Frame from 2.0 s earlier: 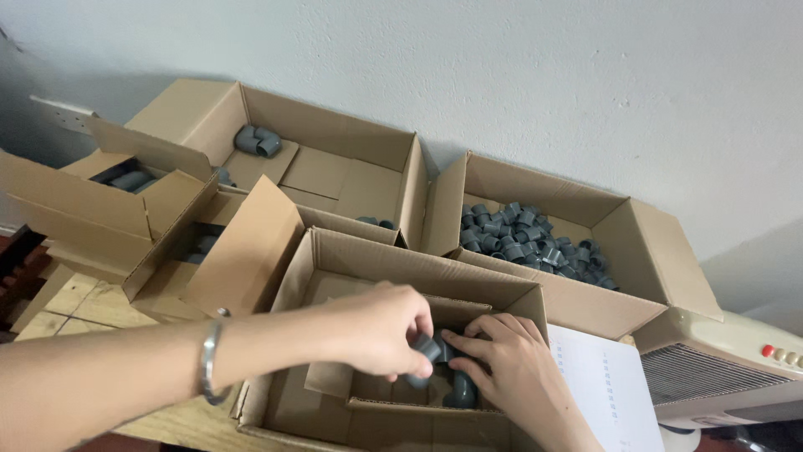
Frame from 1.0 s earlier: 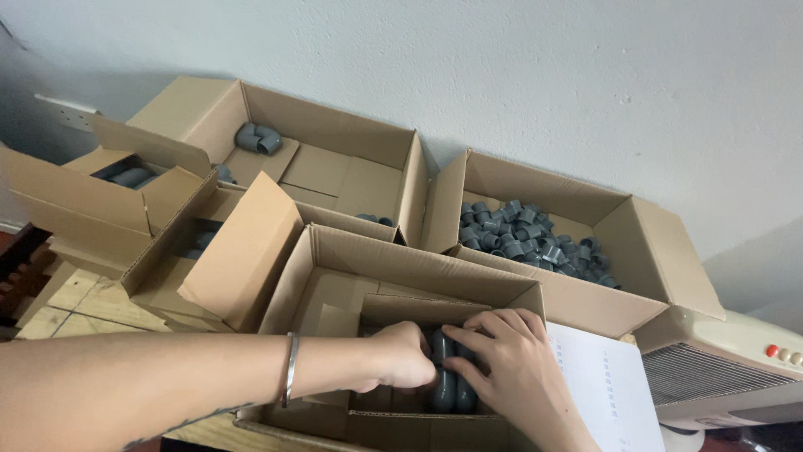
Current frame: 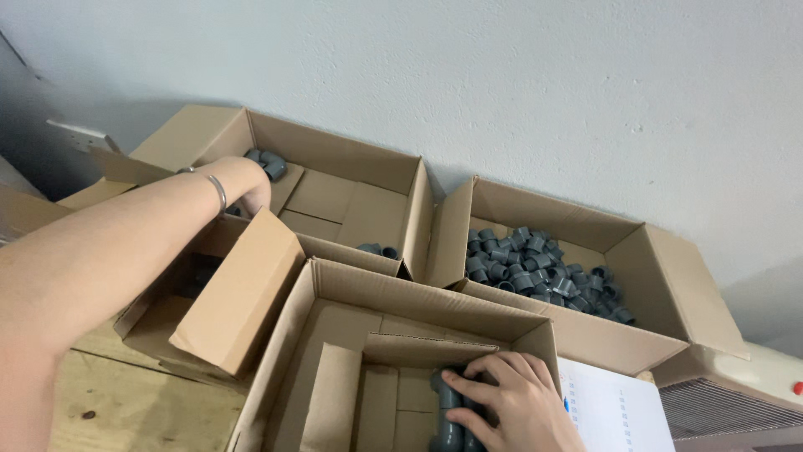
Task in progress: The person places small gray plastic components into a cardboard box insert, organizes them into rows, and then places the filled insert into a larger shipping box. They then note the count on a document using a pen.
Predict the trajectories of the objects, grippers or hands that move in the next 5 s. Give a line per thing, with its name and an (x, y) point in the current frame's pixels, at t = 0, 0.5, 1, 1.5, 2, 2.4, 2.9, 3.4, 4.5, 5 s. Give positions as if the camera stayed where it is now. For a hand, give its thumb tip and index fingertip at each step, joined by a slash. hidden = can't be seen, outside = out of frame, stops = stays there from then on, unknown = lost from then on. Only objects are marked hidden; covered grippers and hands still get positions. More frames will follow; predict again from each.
small cardboard box: (424, 402) (424, 402) (424, 402) (424, 402) (424, 402) (424, 402) (424, 402) (427, 395) (427, 384) (427, 384)
gray plastic elbow fitting: hidden (247, 205) (347, 176) (432, 386) (426, 384) (430, 372) (431, 368) (429, 372) (434, 378) (434, 378)
left hand: (265, 233)/(242, 223) (263, 224)/(252, 219) (342, 218)/(355, 195) (437, 421)/(418, 411) (424, 400)/(410, 370) (426, 393)/(420, 366) (426, 382)/(412, 356) (412, 396)/(421, 371) (261, 224)/(245, 221) (272, 192)/(295, 156)
right hand: (449, 409)/(444, 374) (450, 406)/(445, 371) (453, 404)/(447, 370) (452, 401)/(451, 373) (452, 399)/(445, 364) (451, 401)/(447, 365) (470, 376)/(468, 363) (447, 409)/(432, 393) (445, 411)/(431, 393) (448, 416)/(435, 400)

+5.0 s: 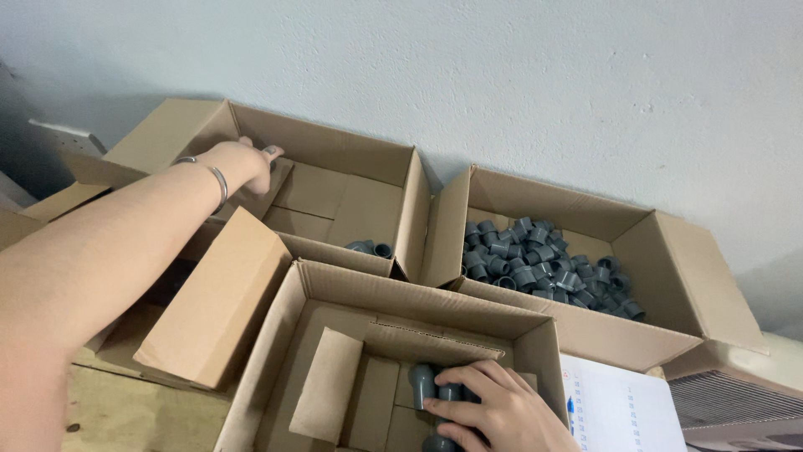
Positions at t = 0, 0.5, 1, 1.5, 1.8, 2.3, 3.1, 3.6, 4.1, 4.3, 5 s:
gray plastic elbow fitting: hidden hidden hidden hidden (277, 180) (361, 166) (425, 414) (422, 418) (422, 410) (423, 414) (422, 420)
left hand: (257, 189)/(281, 150) (255, 205)/(254, 191) (250, 176)/(260, 149) (256, 221)/(239, 210) (250, 223)/(232, 222) (362, 200)/(342, 191) (426, 435)/(402, 403) (420, 422)/(416, 411) (418, 430)/(423, 411) (410, 426)/(409, 419) (261, 152)/(238, 152)
right hand: (439, 423)/(426, 405) (438, 422)/(426, 406) (439, 424)/(424, 407) (432, 401)/(434, 379) (441, 405)/(429, 382) (448, 417)/(431, 408) (447, 418)/(426, 400) (447, 419)/(424, 402) (473, 409)/(429, 387) (482, 408)/(431, 384) (470, 406)/(436, 389)

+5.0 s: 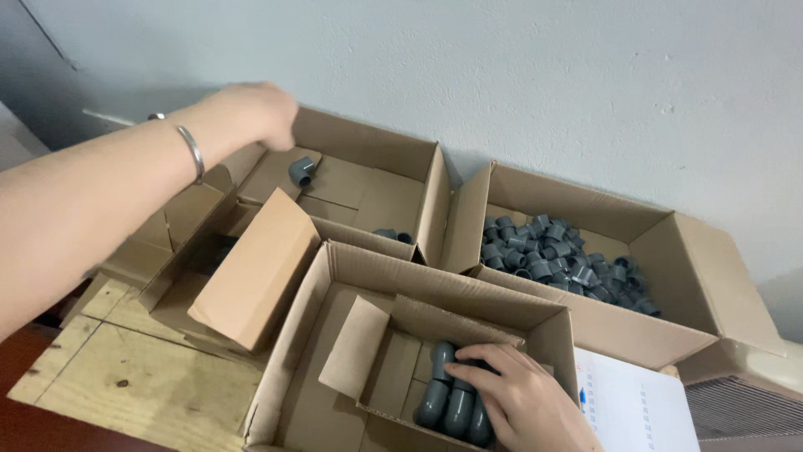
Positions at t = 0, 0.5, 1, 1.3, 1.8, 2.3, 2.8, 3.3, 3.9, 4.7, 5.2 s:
gray plastic elbow fitting: (301, 172) (301, 172) (323, 163) (338, 157) (371, 143) (431, 362) hidden hidden hidden (431, 347) (431, 347)
left hand: (293, 141)/(272, 141) (270, 193)/(259, 195) (344, 222)/(335, 221) (324, 195)/(316, 162) (387, 169)/(374, 151) (397, 338)/(427, 344) (429, 367)/(435, 363) (409, 356)/(435, 353) (400, 367)/(405, 368) (399, 231)/(385, 234) (399, 229)/(383, 230)
right hand: (479, 387)/(447, 369) (468, 396)/(439, 374) (467, 382)/(441, 363) (464, 381)/(447, 360) (476, 391)/(449, 369) (513, 381)/(464, 345) (519, 378)/(475, 347) (506, 381)/(465, 355) (469, 394)/(431, 364) stops

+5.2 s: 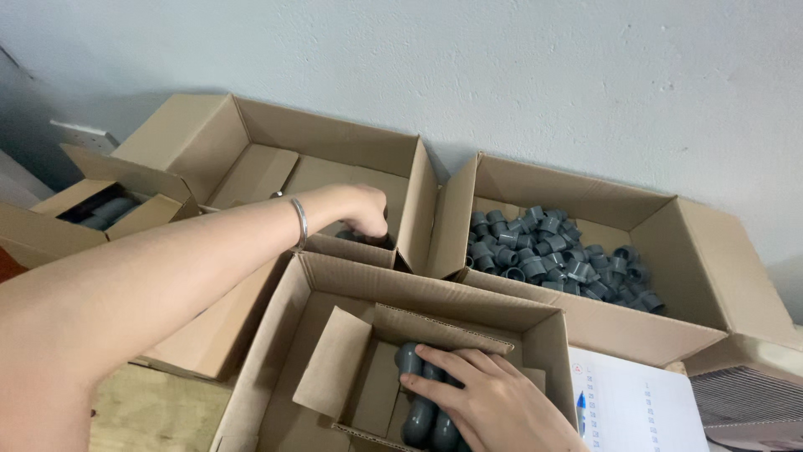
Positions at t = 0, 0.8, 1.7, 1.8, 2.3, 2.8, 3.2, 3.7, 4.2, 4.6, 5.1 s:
gray plastic elbow fitting: (380, 239) (383, 304) (403, 399) (404, 398) (400, 414) stops
gray plastic elbow fitting: (365, 236) (365, 236) (365, 236) (365, 236) (365, 236) (365, 236) (360, 233) (353, 229) (402, 283) (401, 349) hidden
left hand: (377, 232)/(361, 233) (369, 320)/(401, 319) (417, 415)/(390, 379) (418, 409)/(393, 380) (390, 425)/(378, 394) (342, 212)/(344, 215) (359, 247)/(347, 251) (368, 224)/(357, 229) (381, 277)/(394, 273) (387, 353)/(399, 353) (379, 377)/(396, 351)
right hand: (451, 408)/(406, 380) (440, 396)/(401, 379) (441, 394)/(407, 364) (442, 395)/(408, 364) (450, 403)/(401, 393) (449, 403)/(401, 394) (452, 406)/(404, 391) (452, 402)/(406, 390) (452, 400)/(407, 389) (447, 399)/(406, 391) (445, 400)/(405, 389)

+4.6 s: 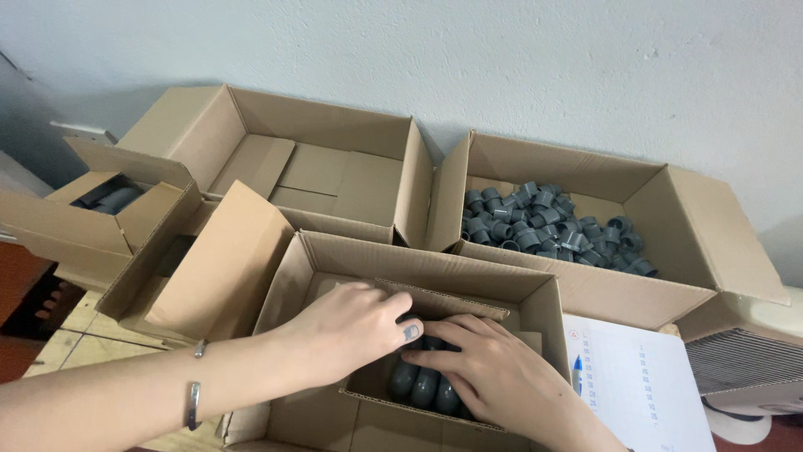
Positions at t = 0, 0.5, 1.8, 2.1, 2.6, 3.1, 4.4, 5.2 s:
small cardboard box: (429, 357) (429, 357) (429, 357) (429, 357) (429, 357) (429, 357) (423, 364) (423, 371)
gray plastic elbow fitting: hidden hidden hidden hidden (413, 275) (392, 365) (373, 367) hidden
left hand: (387, 326)/(398, 325) (380, 350)/(396, 324) (374, 210)/(366, 221) (376, 211)/(369, 220) (378, 283)/(391, 282) (386, 366)/(375, 351) (385, 376)/(338, 317) (397, 406)/(391, 362)
right hand: (445, 364)/(406, 359) (443, 365)/(405, 358) (452, 371)/(393, 342) (449, 369)/(392, 341) (452, 365)/(394, 340) (451, 366)/(396, 344) (512, 374)/(475, 344) (461, 372)/(463, 354)

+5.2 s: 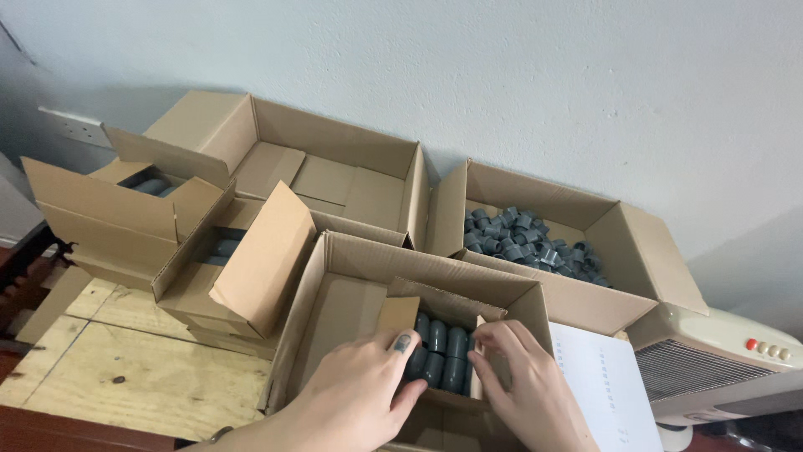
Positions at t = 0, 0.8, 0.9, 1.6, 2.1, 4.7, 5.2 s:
blue ballpoint pen: hidden hidden hidden hidden hidden (576, 417) outside
left hand: (420, 382)/(413, 346) (384, 344)/(424, 284) (385, 347)/(418, 307) (404, 416)/(459, 332) (414, 408)/(467, 334) unknown
right hand: (473, 353)/(474, 340) (455, 362)/(474, 304) (455, 364)/(468, 328) (448, 404)/(457, 343) (457, 401)/(462, 346) (596, 411)/(566, 380) (607, 440)/(603, 446)

